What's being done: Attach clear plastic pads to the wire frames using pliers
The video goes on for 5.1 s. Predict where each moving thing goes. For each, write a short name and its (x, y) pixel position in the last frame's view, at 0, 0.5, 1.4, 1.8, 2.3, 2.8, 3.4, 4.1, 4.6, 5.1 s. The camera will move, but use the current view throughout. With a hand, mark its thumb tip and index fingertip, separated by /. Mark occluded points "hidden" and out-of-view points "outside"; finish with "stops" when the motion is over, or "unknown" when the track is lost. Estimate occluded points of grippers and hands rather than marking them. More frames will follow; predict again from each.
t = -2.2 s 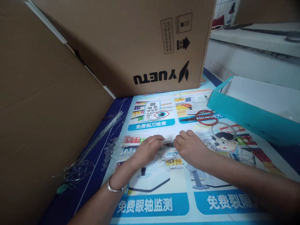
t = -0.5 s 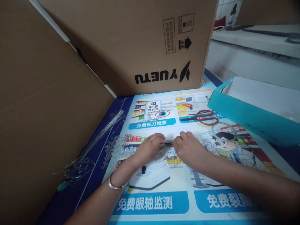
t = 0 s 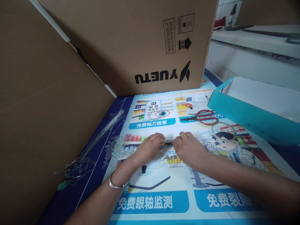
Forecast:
yellow-handled pliers: (172, 144) (171, 144) (186, 136) stops
thin wire frame with clear pads: (168, 152) (168, 152) (170, 152) (171, 152) (171, 155) stops
right hand: (181, 147)/(179, 147) (181, 146)/(179, 147) (193, 137)/(193, 138) (188, 142)/(190, 135) (174, 160)/(177, 151) (176, 156)/(174, 149) (179, 154)/(173, 148) (176, 149)/(174, 149) (175, 147)/(174, 149) (175, 146)/(177, 149)

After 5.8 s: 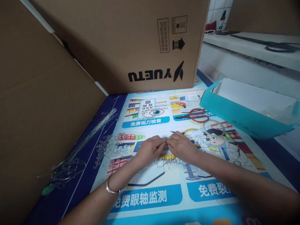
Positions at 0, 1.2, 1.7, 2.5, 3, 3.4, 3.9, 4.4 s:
yellow-handled pliers: (184, 133) (184, 133) (184, 133) (181, 134) (179, 133) (177, 142) stops
right hand: (170, 143)/(170, 147) (170, 145)/(170, 148) (170, 145)/(170, 148) (190, 141)/(185, 132) (184, 139)/(182, 133) (181, 147)/(181, 143) (182, 146)/(179, 142) (182, 146)/(178, 141)

